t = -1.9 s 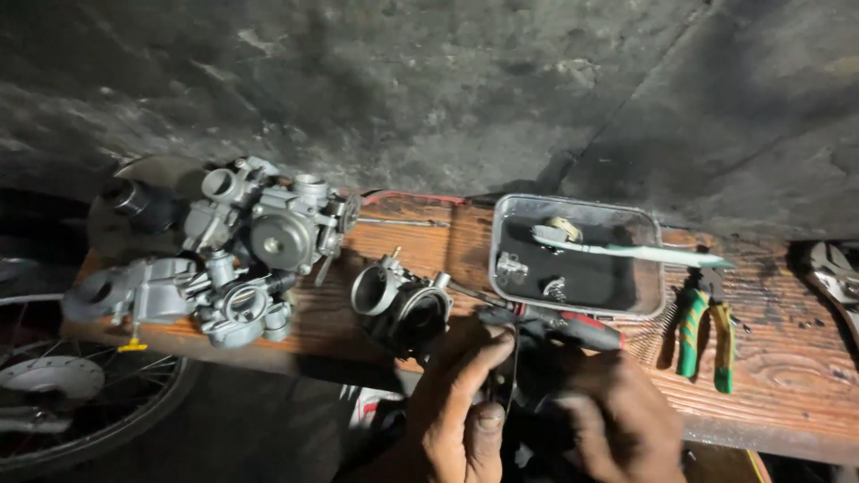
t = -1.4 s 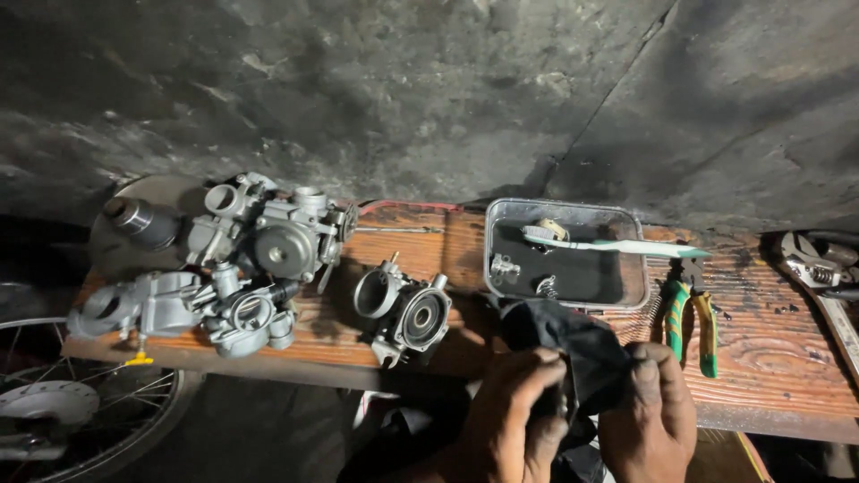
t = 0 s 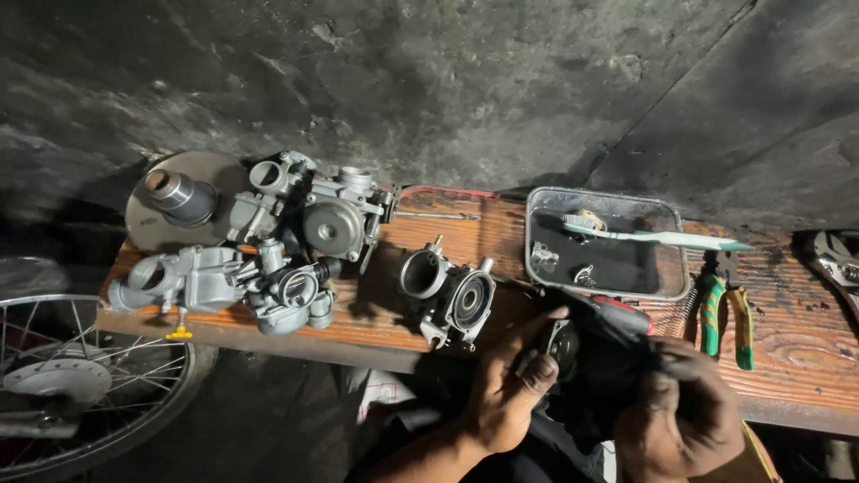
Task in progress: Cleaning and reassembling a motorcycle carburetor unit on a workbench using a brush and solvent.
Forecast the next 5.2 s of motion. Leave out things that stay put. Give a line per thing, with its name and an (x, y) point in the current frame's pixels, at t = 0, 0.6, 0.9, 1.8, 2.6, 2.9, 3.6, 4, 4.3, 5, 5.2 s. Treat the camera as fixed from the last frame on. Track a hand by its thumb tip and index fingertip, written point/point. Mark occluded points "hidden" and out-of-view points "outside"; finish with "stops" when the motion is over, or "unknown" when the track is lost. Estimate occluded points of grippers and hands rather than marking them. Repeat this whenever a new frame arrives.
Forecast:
round metal carburetor cap: (558, 349) (554, 342) (562, 346) (682, 352) (679, 326) (592, 351) (580, 356) (572, 349) (583, 351) (588, 353) (598, 361)
black cloth rag: (607, 369) (586, 344) (585, 333) (623, 368) (637, 352) (620, 326) (595, 335) (587, 322) (604, 349) (604, 382) (593, 422)
left hand: (549, 364)/(560, 314) (549, 358)/(562, 314) (572, 377)/(563, 318) (629, 452)/(576, 336) (628, 410)/(593, 317) (605, 399)/(604, 310) (593, 400)/(590, 326) (590, 392)/(586, 324) (605, 397)/(590, 320) (601, 400)/(586, 315) (608, 406)/(596, 324)
right hand: (661, 370)/(664, 365) (575, 381)/(563, 331) (584, 394)/(570, 343) (676, 382)/(684, 337) (673, 361)/(688, 337) (602, 370)/(602, 363) (600, 370)/(605, 344) (600, 379)/(584, 338) (610, 353)/(607, 333) (602, 392)/(592, 368) (616, 392)/(597, 370)

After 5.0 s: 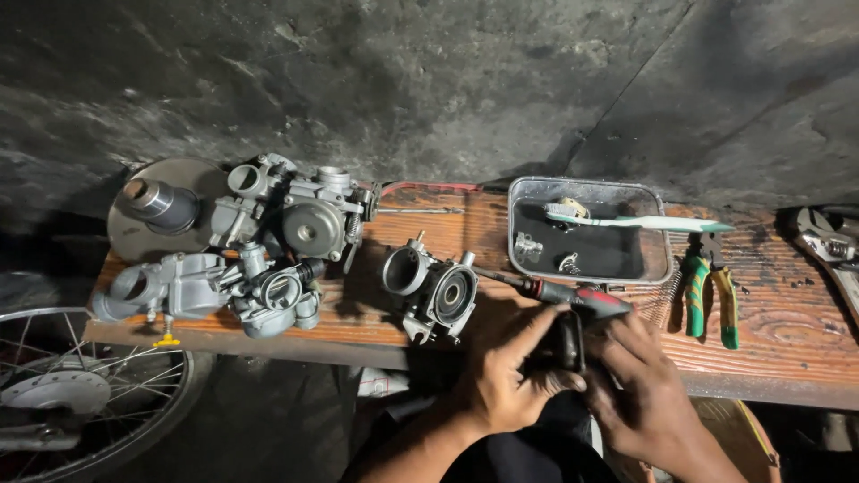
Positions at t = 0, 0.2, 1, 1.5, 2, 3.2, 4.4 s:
round metal carburetor cap: (568, 342) (580, 350) (550, 339) (558, 363) (561, 352) (552, 347) (554, 335)
black cloth rag: (591, 369) (580, 410) (573, 349) (600, 422) (600, 390) (579, 377) (584, 401)
left hand: (580, 388)/(566, 304) (589, 393)/(577, 313) (566, 382)/(566, 300) (588, 413)/(575, 327) (583, 393)/(567, 314) (570, 395)/(564, 304) (576, 385)/(550, 296)
right hand: (589, 379)/(579, 356) (602, 379)/(583, 358) (587, 364)/(563, 332) (596, 391)/(568, 385) (633, 351)/(617, 325) (574, 381)/(565, 342) (612, 392)/(590, 381)

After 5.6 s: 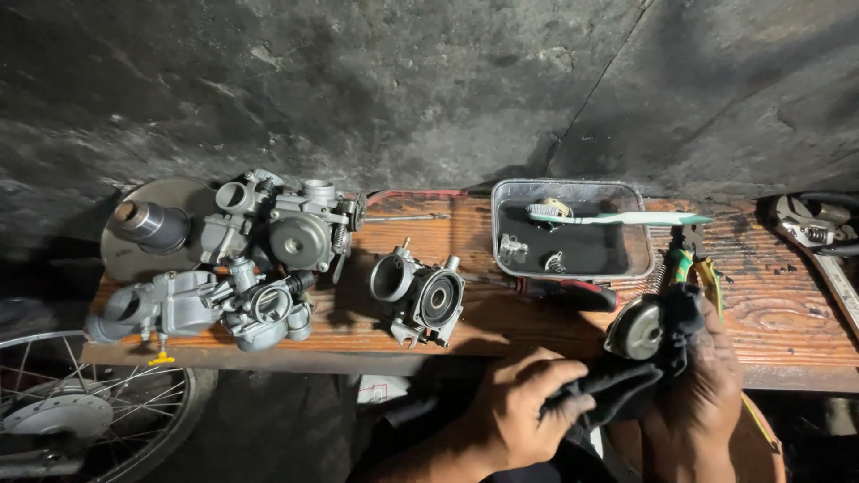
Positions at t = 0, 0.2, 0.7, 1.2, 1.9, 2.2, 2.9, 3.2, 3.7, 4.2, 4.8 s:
round metal carburetor cap: (639, 327) (637, 321) (598, 333) (578, 311) (587, 312) (567, 282) (567, 349) (553, 357) (564, 351) (574, 340) (618, 316)
black cloth rag: (628, 378) (614, 384) (612, 371) (612, 360) (598, 389) (611, 392) (615, 346) (592, 354) (601, 327) (612, 321) (606, 359)
left hand: (591, 397)/(583, 370) (574, 375)/(568, 362) (578, 359)/(566, 345) (547, 337)/(536, 340) (551, 334)/(550, 324) (539, 311)/(535, 312) (554, 368)/(551, 352) (563, 378)/(566, 351) (550, 368)/(548, 354) (562, 374)/(553, 343) (525, 351)/(501, 322)
right hand: (693, 333)/(682, 297) (683, 307)/(665, 287) (650, 321)/(645, 300) (689, 348)/(668, 317) (645, 349)/(611, 312) (621, 398)/(586, 368) (625, 354)/(616, 299) (590, 377)/(593, 312) (608, 317)/(597, 340) (624, 307)/(595, 307) (656, 319)/(655, 300)

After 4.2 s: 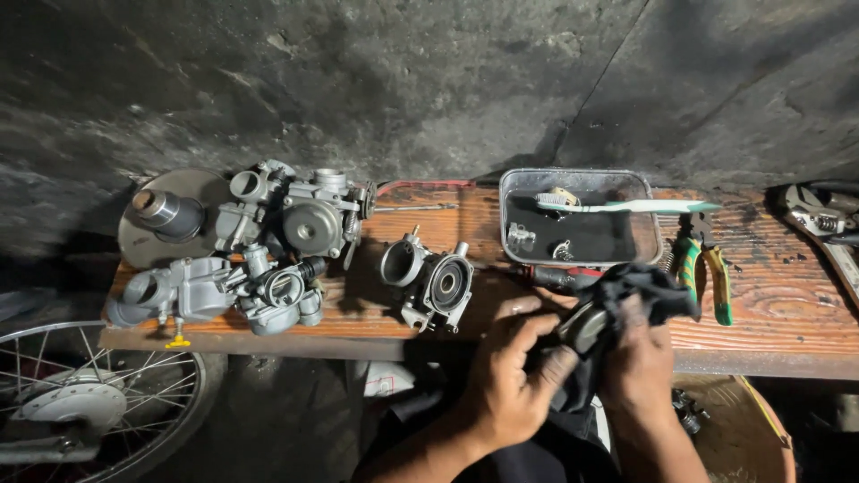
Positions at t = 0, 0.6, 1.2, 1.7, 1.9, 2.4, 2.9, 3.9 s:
round metal carburetor cap: (582, 326) (626, 303) (618, 310) (574, 321) (574, 327) (574, 342) (568, 350) (572, 338)
black cloth rag: (620, 309) (614, 345) (643, 334) (629, 328) (604, 330) (626, 326) (627, 341) (623, 337)
left hand: (571, 356)/(561, 326) (533, 337)/(509, 309) (561, 356)/(557, 307) (565, 343)/(558, 323) (576, 361)/(571, 346) (570, 365)/(564, 356) (557, 358)/(559, 358) (559, 351)/(578, 301)
right hand: (633, 295)/(602, 296) (665, 305)/(664, 287) (657, 315)/(642, 290) (613, 326)/(612, 305) (600, 341)/(606, 288) (571, 334)/(572, 310) (597, 354)/(589, 336) (593, 325)/(588, 308)

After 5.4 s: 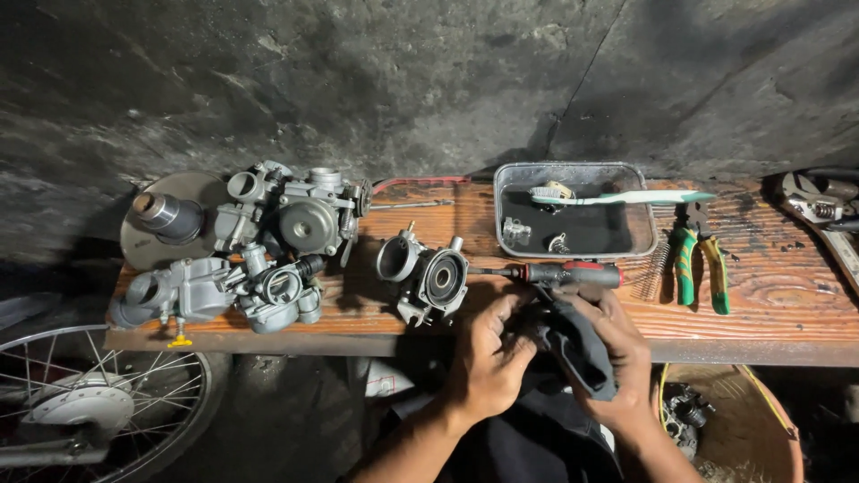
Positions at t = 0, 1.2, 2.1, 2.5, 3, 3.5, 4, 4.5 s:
round metal carburetor cap: (530, 326) (557, 323) (543, 309) (550, 332) (541, 314) (540, 304) (543, 289) (540, 296)
black cloth rag: (574, 343) (616, 352) (588, 352) (612, 357) (596, 352) (595, 353) (600, 366) (570, 349)
left hand: (532, 334)/(547, 309) (568, 344)/(567, 314) (550, 313)/(555, 297) (569, 350)/(565, 324) (554, 321)/(553, 307) (547, 312)/(550, 293) (537, 303)/(531, 287) (533, 322)/(536, 324)
right hand: (560, 342)/(559, 296) (593, 349)/(597, 308) (588, 347)/(587, 303) (590, 349)/(584, 323) (581, 340)/(577, 303) (582, 336)/(578, 312) (587, 340)/(581, 326) (569, 297)/(582, 291)

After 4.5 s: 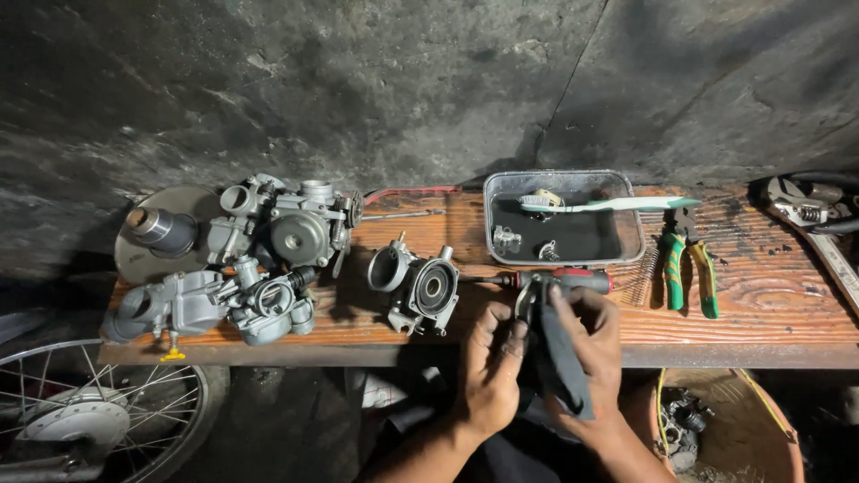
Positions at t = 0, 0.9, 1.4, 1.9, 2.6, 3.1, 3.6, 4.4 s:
round metal carburetor cap: (528, 303) (519, 297) (518, 291) (521, 295) (527, 307) (528, 315) (517, 305) (541, 328)
black cloth rag: (560, 356) (554, 341) (560, 383) (548, 368) (549, 357) (569, 350) (569, 358) (580, 354)
left hand: (521, 329)/(524, 331) (508, 324)/(509, 328) (496, 316)/(502, 289) (505, 325)/(504, 328) (514, 330)/(524, 322) (515, 337)/(521, 335) (494, 326)/(503, 324) (524, 343)/(532, 320)
right hand: (557, 304)/(571, 297) (554, 288)/(571, 301) (548, 331)/(562, 346) (545, 314)/(566, 322) (539, 296)/(550, 307) (562, 299)/(577, 302) (574, 318)/(573, 315) (576, 352)/(579, 314)

